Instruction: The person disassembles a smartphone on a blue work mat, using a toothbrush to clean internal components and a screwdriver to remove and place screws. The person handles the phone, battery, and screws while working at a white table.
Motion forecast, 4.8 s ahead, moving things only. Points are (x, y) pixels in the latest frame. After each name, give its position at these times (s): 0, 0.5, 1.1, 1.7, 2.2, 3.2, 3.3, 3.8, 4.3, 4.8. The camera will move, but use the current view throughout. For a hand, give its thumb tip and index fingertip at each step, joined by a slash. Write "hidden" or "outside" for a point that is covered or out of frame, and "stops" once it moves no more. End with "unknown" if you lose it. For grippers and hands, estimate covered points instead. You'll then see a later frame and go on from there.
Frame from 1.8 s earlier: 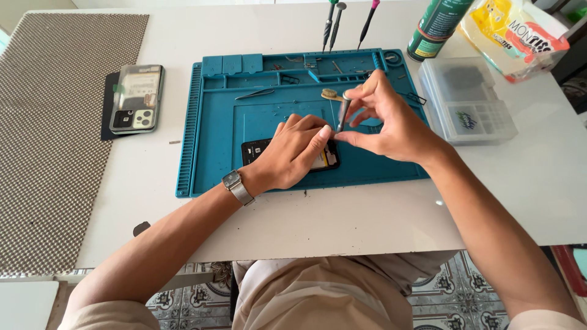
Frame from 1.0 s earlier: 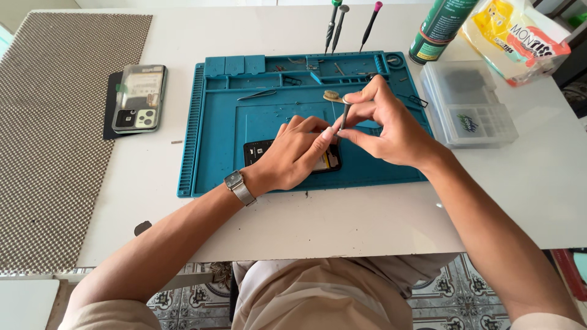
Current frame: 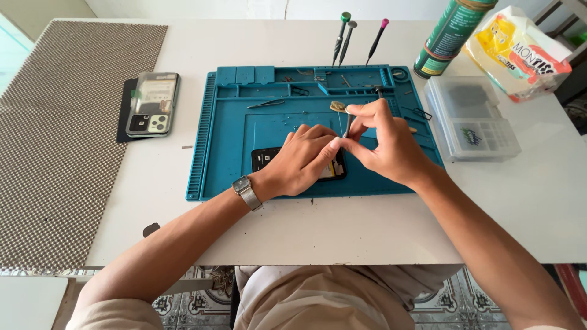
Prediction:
silver precision screwdriver: (349, 126) (347, 121) (347, 117) (360, 113) (366, 109) (363, 107) (362, 109) (360, 111) (359, 108) (366, 108)
left hand: (335, 144)/(335, 155) (279, 120)/(280, 119) (276, 121)/(279, 123) (317, 134)/(318, 133) (326, 143)/(324, 143) (301, 126)/(302, 123) (288, 123)/(287, 119) (260, 115)/(279, 108) (274, 120)/(282, 110) (310, 128)/(303, 108)
right hand: (338, 142)/(354, 112) (347, 125)/(359, 99) (346, 125)/(359, 98) (359, 120)/(387, 95) (364, 116)/(396, 88) (361, 113)/(391, 88) (360, 114)/(389, 89) (358, 117)/(383, 87) (356, 114)/(380, 85) (362, 115)/(394, 84)

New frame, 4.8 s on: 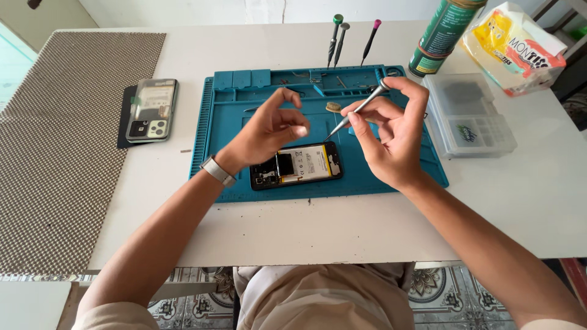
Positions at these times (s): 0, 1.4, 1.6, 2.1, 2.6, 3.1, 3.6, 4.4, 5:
silver precision screwdriver: (358, 109) (363, 110) (360, 110) (361, 105) (358, 107) (357, 111) (365, 106) (370, 108) (369, 109)
left hand: (305, 130)/(298, 111) (320, 139)/(307, 123) (321, 140)/(307, 125) (319, 138)/(310, 123) (323, 142)/(309, 121) (323, 143)/(308, 124) (323, 141)/(311, 123) (324, 145)/(316, 125) (324, 144)/(315, 128)
right hand: (355, 116)/(384, 85) (359, 117)/(392, 89) (357, 117)/(389, 87) (359, 110)/(387, 81) (356, 112)/(385, 84) (353, 119)/(381, 94) (362, 112)/(396, 83) (365, 116)/(402, 88) (364, 116)/(401, 88)

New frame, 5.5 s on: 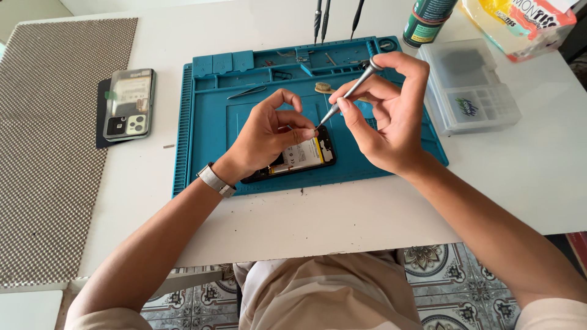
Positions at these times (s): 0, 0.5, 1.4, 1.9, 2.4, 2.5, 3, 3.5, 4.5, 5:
silver precision screwdriver: (348, 95) (342, 97) (325, 115) (323, 121) (325, 127) (326, 128) (326, 129) (327, 131) (327, 129) (321, 132)
left hand: (310, 131)/(298, 113) (309, 130)/(301, 120) (315, 134)/(322, 135) (317, 137)/(322, 140) (316, 136)/(324, 143) (316, 137)/(323, 143) (299, 180)/(310, 121) (304, 177)/(308, 123) stops
right hand: (343, 102)/(377, 69) (338, 104)/(364, 70) (325, 132)/(325, 93) (323, 141)/(324, 100) (329, 142)/(332, 112) (329, 144)/(331, 113) (323, 147)/(330, 114) (324, 153)/(332, 115) (327, 147)/(336, 113) (324, 151)/(330, 115)

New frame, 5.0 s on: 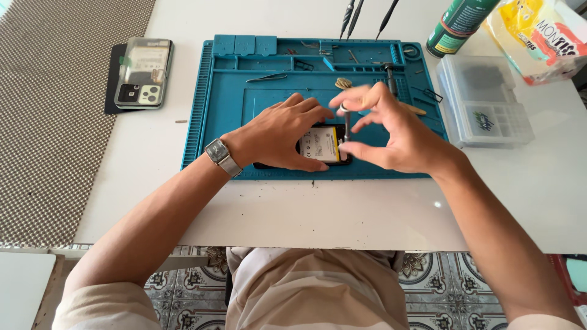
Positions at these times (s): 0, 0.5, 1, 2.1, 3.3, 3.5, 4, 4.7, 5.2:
silver precision screwdriver: (347, 126) (351, 121) (356, 110) (378, 86) (388, 95) (383, 96) (384, 95) (383, 93) (344, 79)
opened black smartphone with exposed battery: (302, 147) (301, 147) (301, 146) (314, 148) stops
left hand: (322, 171)/(329, 116) (323, 170)/(329, 116) (320, 169)/(334, 112) (273, 93)/(276, 93) (332, 130)/(330, 134) (332, 131)/(330, 134) (333, 131)/(330, 133) (332, 125)/(333, 130) (310, 82)/(312, 112)
right hand: (346, 145)/(360, 109) (346, 139)/(360, 105) (351, 111)/(364, 81) (375, 82)/(398, 56) (385, 93)/(426, 72) (382, 95)/(423, 72) (382, 94)/(423, 73) (380, 95)/(422, 74) (341, 78)/(372, 53)

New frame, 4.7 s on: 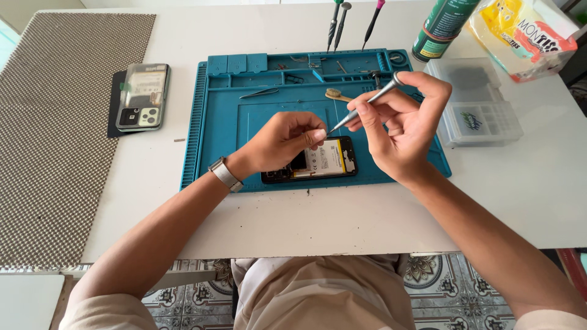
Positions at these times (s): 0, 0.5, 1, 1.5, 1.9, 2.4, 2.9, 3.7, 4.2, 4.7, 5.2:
silver precision screwdriver: (365, 105) (329, 94) (297, 107) (292, 111) (291, 113) (289, 118) (281, 121) (283, 123) (284, 127) (284, 127) (303, 88)
left hand: (322, 137)/(324, 142) (298, 98)/(303, 126) (287, 106)/(281, 144) (287, 108)/(279, 146) (286, 111)/(280, 147) (276, 98)/(278, 145) (275, 97)/(278, 134) (276, 97)/(274, 136) (277, 97)/(273, 136) (276, 96)/(274, 134) (272, 103)/(271, 105)
right hand: (363, 107)/(399, 86) (326, 93)/(352, 69) (293, 107)/(308, 80) (287, 114)/(299, 86) (287, 115)/(298, 88) (284, 122)/(296, 99) (280, 132)/(284, 106) (286, 132)/(293, 110) (286, 137)/(292, 115) (288, 138)/(291, 116) (300, 92)/(321, 70)

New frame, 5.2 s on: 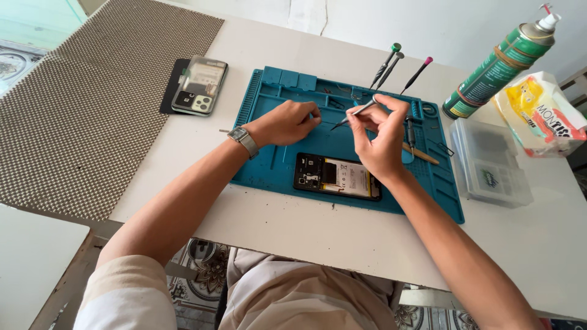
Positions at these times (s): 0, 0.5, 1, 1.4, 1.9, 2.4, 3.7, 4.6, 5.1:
silver precision screwdriver: (356, 112) (350, 113) (346, 113) (352, 112) (353, 111) (356, 111) (348, 117) (335, 131) (333, 132)
left hand: (318, 120)/(315, 121) (313, 127)/(319, 119) (315, 128)/(319, 121) (324, 135)/(323, 124) (328, 128)/(323, 123) (326, 127)/(321, 124) (332, 105)/(315, 140) (335, 119)/(312, 155) (333, 115)/(312, 155)
right hand: (351, 115)/(376, 100) (344, 118)/(362, 105) (344, 116)/(362, 105) (349, 116)/(372, 103) (353, 116)/(377, 103) (353, 115)/(378, 103) (344, 124)/(368, 101) (333, 137)/(351, 109) (331, 140)/(346, 114)

